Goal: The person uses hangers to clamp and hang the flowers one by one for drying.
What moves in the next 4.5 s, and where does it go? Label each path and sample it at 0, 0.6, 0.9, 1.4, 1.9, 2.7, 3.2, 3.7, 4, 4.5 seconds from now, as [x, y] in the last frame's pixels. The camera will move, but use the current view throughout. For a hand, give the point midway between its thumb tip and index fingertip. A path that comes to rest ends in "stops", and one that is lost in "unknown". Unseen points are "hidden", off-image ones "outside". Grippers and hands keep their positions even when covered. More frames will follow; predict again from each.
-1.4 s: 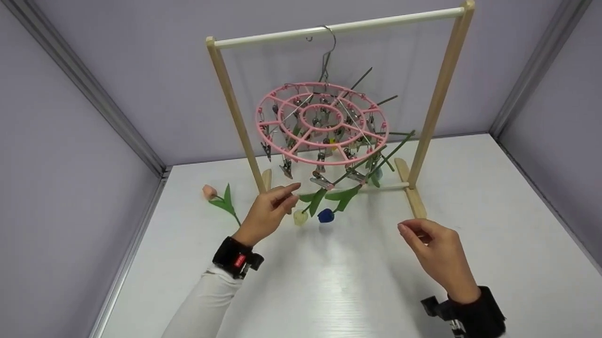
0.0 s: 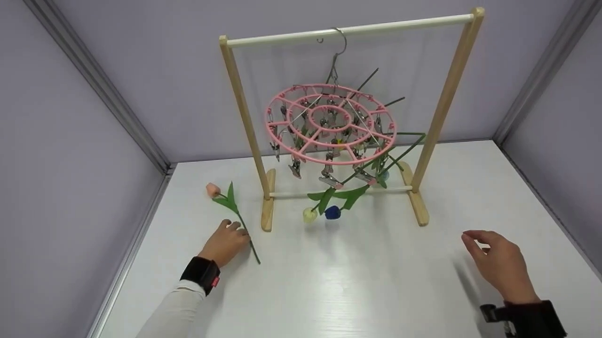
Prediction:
peach tulip with green stem and leaves: [233, 209] [239, 209] [241, 210] [253, 208] [296, 235] [345, 262] [353, 261] [359, 257] stops

